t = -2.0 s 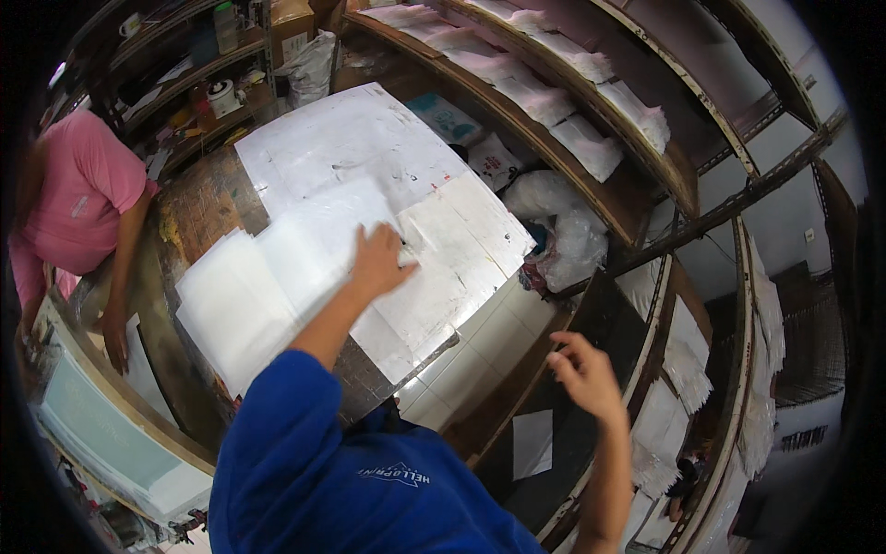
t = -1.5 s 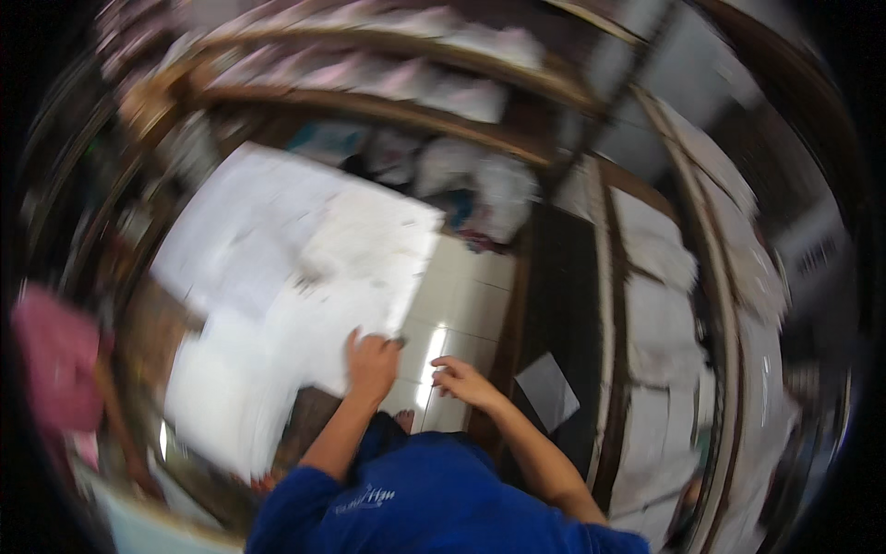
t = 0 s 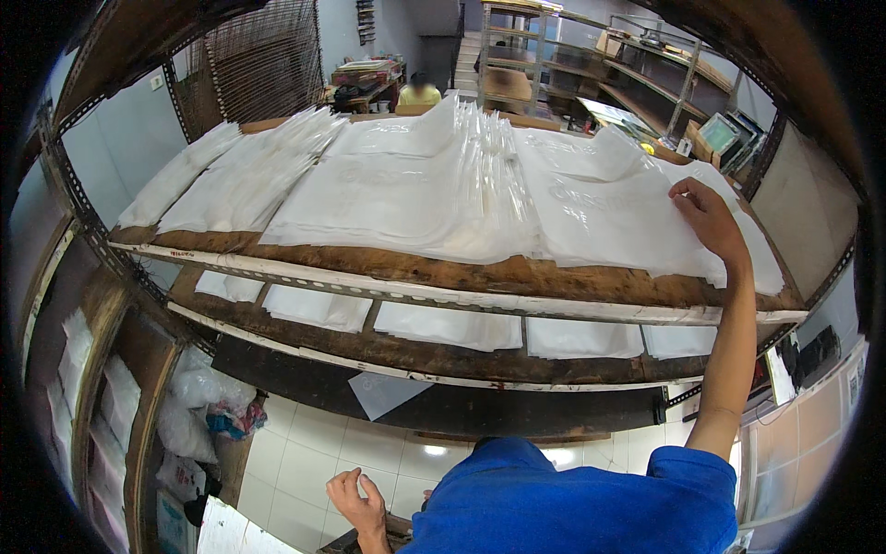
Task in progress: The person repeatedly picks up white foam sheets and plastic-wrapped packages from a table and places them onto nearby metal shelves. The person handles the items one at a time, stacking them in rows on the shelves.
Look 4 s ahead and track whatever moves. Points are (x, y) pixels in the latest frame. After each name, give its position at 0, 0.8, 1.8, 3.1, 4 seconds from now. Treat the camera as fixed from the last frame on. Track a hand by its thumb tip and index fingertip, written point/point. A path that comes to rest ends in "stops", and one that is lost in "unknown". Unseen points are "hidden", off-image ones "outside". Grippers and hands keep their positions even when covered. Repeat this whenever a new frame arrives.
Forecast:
translucent printed plastic bag: (685, 222) hidden hidden hidden (710, 244)
left hand: (362, 480)/(358, 473) (351, 519)/(342, 517) outside outside outside
right hand: (681, 199)/(680, 196) (454, 389)/(411, 353) (374, 482)/(372, 479) (382, 472)/(382, 470) (309, 522)/(295, 508)

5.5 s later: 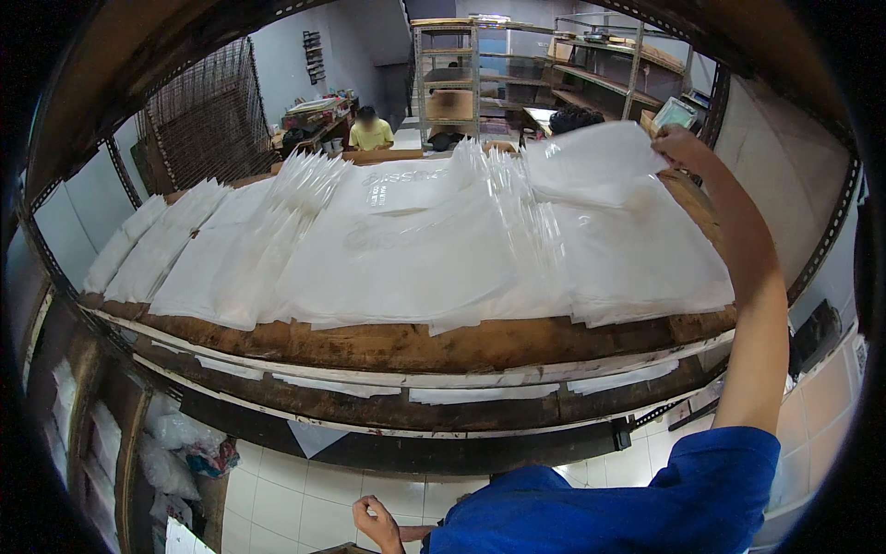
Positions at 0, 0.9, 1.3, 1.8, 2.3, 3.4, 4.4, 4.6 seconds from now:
translucent printed plastic bag: (595, 157) (595, 180) hidden hidden hidden hidden hidden hidden
left hand: (370, 500)/(373, 502) (356, 501)/(358, 503) (316, 523)/(316, 523) outside unknown
right hand: (652, 142)/(655, 142) (590, 98)/(598, 95) (191, 328)/(172, 308) unknown

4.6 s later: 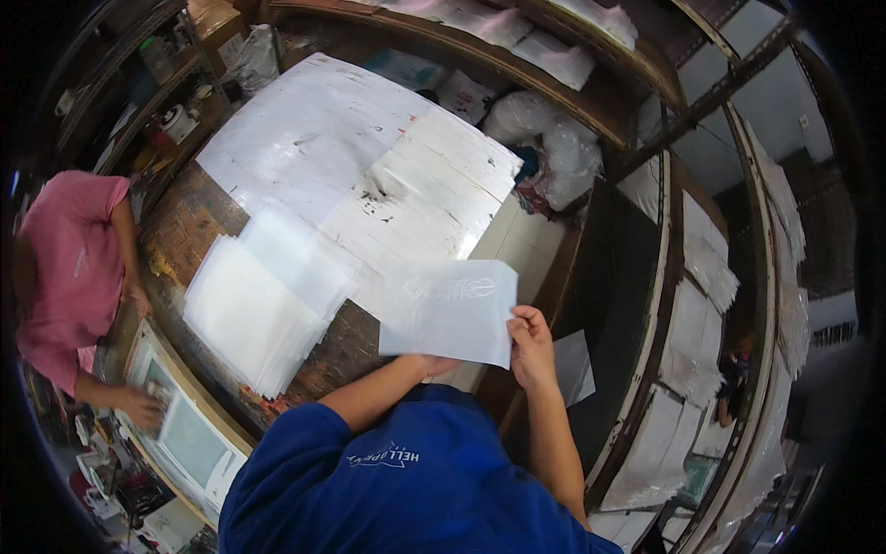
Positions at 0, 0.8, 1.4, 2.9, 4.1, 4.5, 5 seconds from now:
translucent printed plastic bag: (447, 312) (585, 353) outside hidden hidden hidden hidden
translucent printed plastic bag: hidden hidden hidden hidden (261, 270) (337, 276) (380, 257)
left hand: (473, 322)/(492, 325) (495, 304)/(511, 303) (519, 334)/(523, 348) (511, 339)/(516, 338) (316, 289)/(294, 282) (409, 299)/(397, 280) (433, 297)/(436, 286)
right hand: (511, 321)/(514, 310) (582, 397)/(586, 388) unknown

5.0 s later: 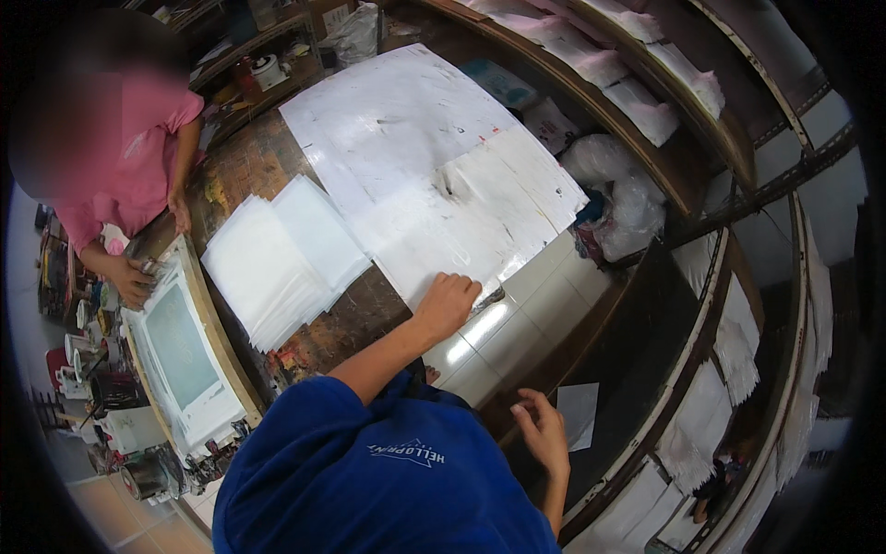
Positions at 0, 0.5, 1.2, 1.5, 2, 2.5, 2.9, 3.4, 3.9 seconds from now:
translucent printed plastic bag: (429, 249) (481, 296) (488, 308) (512, 325) (535, 349) (522, 400) (528, 393) (513, 380) (509, 376)
translucent printed plastic bag: hidden hidden hidden hidden hidden (328, 233) (342, 227) (355, 191) (465, 240)
left hand: (468, 303)/(474, 294) (496, 359)/(503, 349) (480, 370)/(485, 365) (431, 340)/(434, 332) (423, 347)/(426, 336) (425, 347)/(427, 335) (386, 256)/(373, 242) (368, 237)/(363, 229) (450, 291)/(458, 283)
right hand: (517, 409)/(523, 394) (500, 379)/(520, 349) (512, 369)/(508, 354) (529, 376)/(532, 360) (541, 391)/(547, 376) (526, 411)/(531, 402) (532, 398)/(536, 389) (520, 388)/(523, 383) (521, 393)/(522, 386)

